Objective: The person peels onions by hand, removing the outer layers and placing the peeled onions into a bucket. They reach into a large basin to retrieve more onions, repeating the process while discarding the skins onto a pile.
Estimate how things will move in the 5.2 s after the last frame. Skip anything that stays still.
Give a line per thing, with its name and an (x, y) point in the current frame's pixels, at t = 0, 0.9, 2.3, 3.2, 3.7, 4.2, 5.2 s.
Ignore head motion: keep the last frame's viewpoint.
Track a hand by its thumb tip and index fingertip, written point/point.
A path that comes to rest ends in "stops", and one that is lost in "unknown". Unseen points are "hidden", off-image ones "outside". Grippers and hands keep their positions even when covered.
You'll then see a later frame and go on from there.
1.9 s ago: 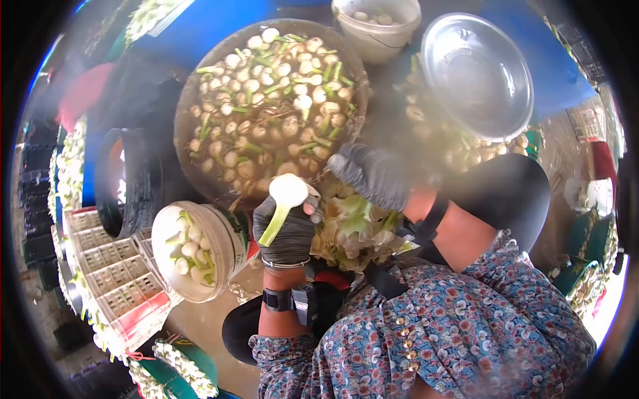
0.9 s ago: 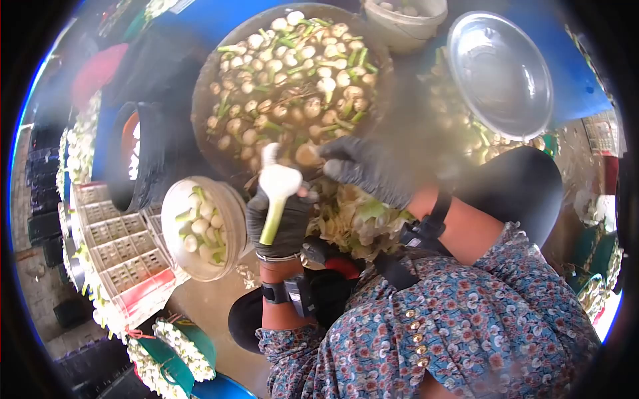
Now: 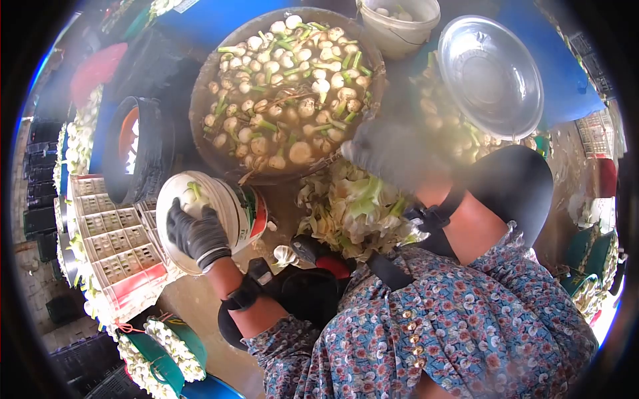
white onion with green stalk: (301, 153) (321, 141) (345, 156) (346, 189) (345, 174) (354, 164) (327, 168)
left hand: (200, 210)/(174, 201) (320, 144)/(316, 132) (348, 169)/(328, 139) (341, 168)/(339, 167) (359, 189)/(339, 149) (363, 181)/(348, 151) (328, 157)/(324, 152)
right hand: (357, 155)/(357, 141) (353, 137)/(354, 132) (384, 123)/(387, 120) (362, 174)/(364, 166) (361, 174)/(362, 162) (369, 156)/(372, 146) (352, 180)/(353, 160)

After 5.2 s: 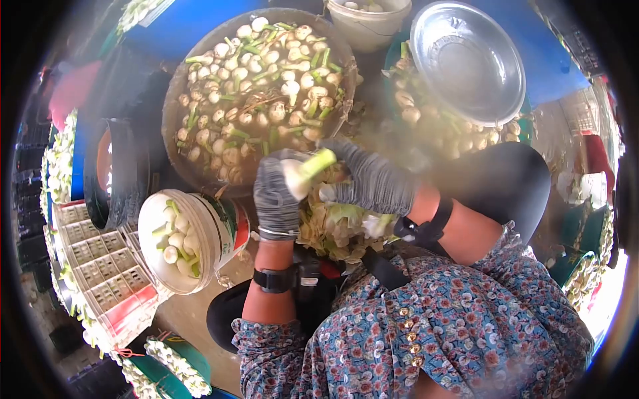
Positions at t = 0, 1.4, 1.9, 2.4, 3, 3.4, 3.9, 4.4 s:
white onion with green stalk: (299, 177) (311, 154) (291, 165) hidden hidden hidden hidden hidden
white onion with green stalk: hidden hidden hidden hidden hidden (270, 111) (301, 155) (305, 160)
left hand: (299, 164)/(295, 159) (303, 166)/(300, 157) (297, 174)/(285, 155) (174, 210)/(189, 187) (289, 119)/(277, 109) (262, 112)/(264, 103) (313, 170)/(292, 138) (301, 174)/(295, 143)
right hand: (324, 188)/(325, 165) (329, 168)/(334, 147) (317, 172)/(309, 164) (308, 173)/(301, 157) (318, 153)/(317, 140) (319, 130)/(318, 125) (326, 145)/(333, 138) (370, 113)/(373, 108)

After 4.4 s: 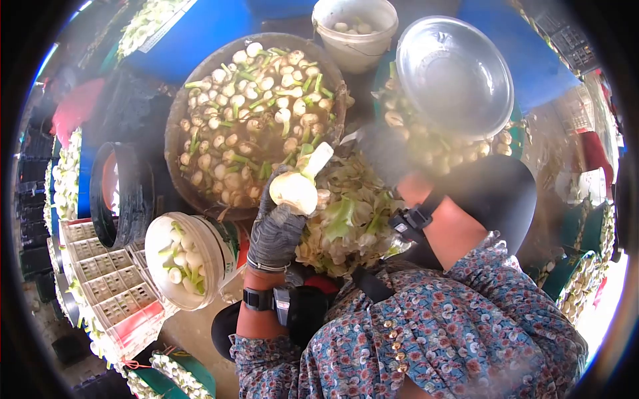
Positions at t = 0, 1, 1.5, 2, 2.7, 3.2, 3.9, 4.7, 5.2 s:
white onion with green stalk: (296, 190) (317, 210) (310, 208) (312, 203) (317, 206) (260, 197) (301, 200) (303, 198) (305, 203)
left hand: (292, 203)/(286, 174) (327, 223)/(312, 185) (321, 229)/(305, 182) (325, 221)/(303, 179) (330, 219)/(312, 181) (236, 189)/(260, 175) (285, 194)/(305, 187) (321, 210)/(303, 188) (308, 218)/(299, 183)
right hand: (356, 140)/(360, 134) (322, 188)/(322, 180) (326, 213)/(320, 195) (324, 190)/(330, 184) (334, 176)/(336, 172) (348, 227)/(347, 214) (318, 205)/(315, 183) (327, 211)/(323, 182) (327, 198)/(326, 192)

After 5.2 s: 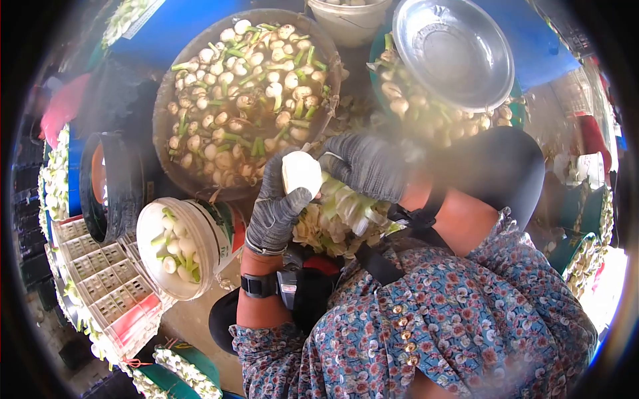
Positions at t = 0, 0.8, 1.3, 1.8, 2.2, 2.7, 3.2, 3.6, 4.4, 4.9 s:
white onion with green stalk: (302, 174) (272, 176) (313, 185) (306, 162) (305, 151) (292, 176) (218, 203) hidden hidden hidden
small white onion with green stalk: hidden hidden hidden hidden hidden hidden hidden hidden (283, 125) (289, 166)
left hand: (306, 189)/(294, 153) (242, 166)/(272, 147) (280, 168)/(295, 170) (292, 174)/(287, 174) (288, 187)/(284, 183) (327, 202)/(331, 191) (218, 199)/(218, 182) (223, 144)/(236, 140) (293, 139)/(275, 115) (306, 176)/(277, 148)
right hand: (326, 166)/(324, 161) (333, 180)/(330, 180) (300, 182)/(304, 162) (312, 154)/(317, 147) (321, 138)/(320, 130) (314, 160)/(302, 146) (285, 196)/(284, 173) (310, 138)/(310, 132) (309, 125)/(312, 122) (310, 154)/(316, 150)

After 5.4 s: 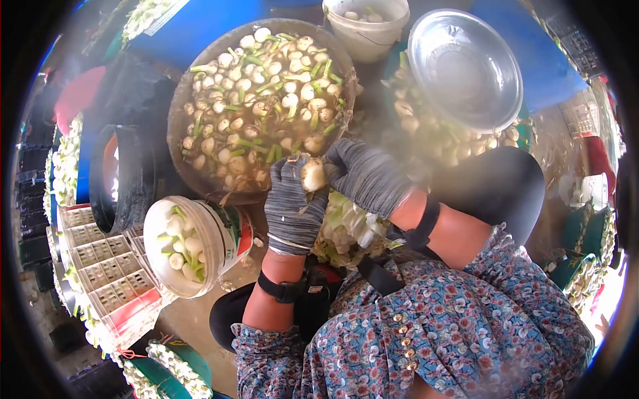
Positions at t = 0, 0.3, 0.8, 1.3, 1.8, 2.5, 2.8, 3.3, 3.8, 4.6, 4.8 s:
small white onion with green stalk: (313, 176) (307, 171) (297, 190) (311, 187) (315, 185) (291, 179) (286, 169) (327, 156) (290, 183) (311, 37) outside
white onion with green stalk: (313, 144) (313, 144) (313, 144) (313, 144) (313, 144) (313, 144) (313, 144) (316, 157) (320, 171) (323, 195) (330, 170)
left hand: (324, 184)/(305, 156) (324, 184)/(297, 151) (284, 176)/(286, 170) (304, 177)/(309, 164) (325, 193)/(308, 160) (298, 174)/(296, 164) (280, 148)/(285, 145) (328, 131)/(323, 129) (300, 168)/(302, 157) (291, 24)/(306, 37) outside/(319, 6)
right hand: (329, 166)/(337, 162) (359, 136)/(364, 132) (356, 128)/(342, 121) (328, 182)/(328, 172) (326, 180)/(324, 170) (335, 214)/(337, 205) (341, 214)/(343, 200) (336, 191)/(342, 183) (318, 179)/(312, 151) (321, 187)/(328, 171) (329, 153)/(329, 150)

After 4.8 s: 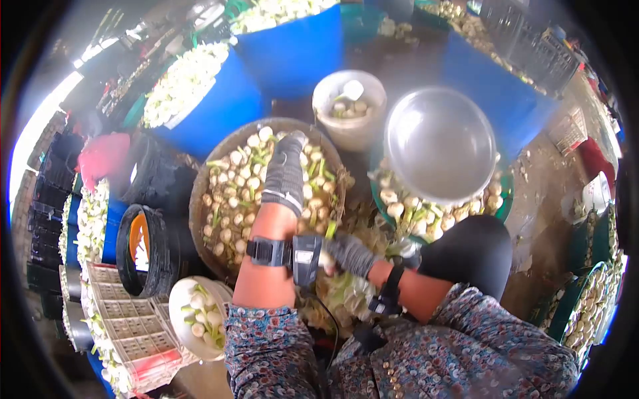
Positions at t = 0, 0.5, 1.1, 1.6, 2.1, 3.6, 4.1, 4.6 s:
white onion with green stalk: (327, 259) (320, 263) (314, 267) (315, 276) (313, 289) (319, 278) (319, 272) (323, 265)
left hand: (298, 134)/(299, 135) (316, 277)/(309, 260) (313, 277)/(302, 263) (310, 279)/(311, 264) (282, 268)/(309, 271) (326, 288)/(307, 259) (322, 286)/(305, 261) (320, 283)/(308, 260)
right hand: (320, 250)/(322, 246) (321, 262)/(326, 253) (321, 265)/(322, 258) (343, 230)/(343, 217) (319, 289)/(319, 278) (316, 276)/(318, 270) (328, 265)/(330, 261) (336, 265)/(328, 258)

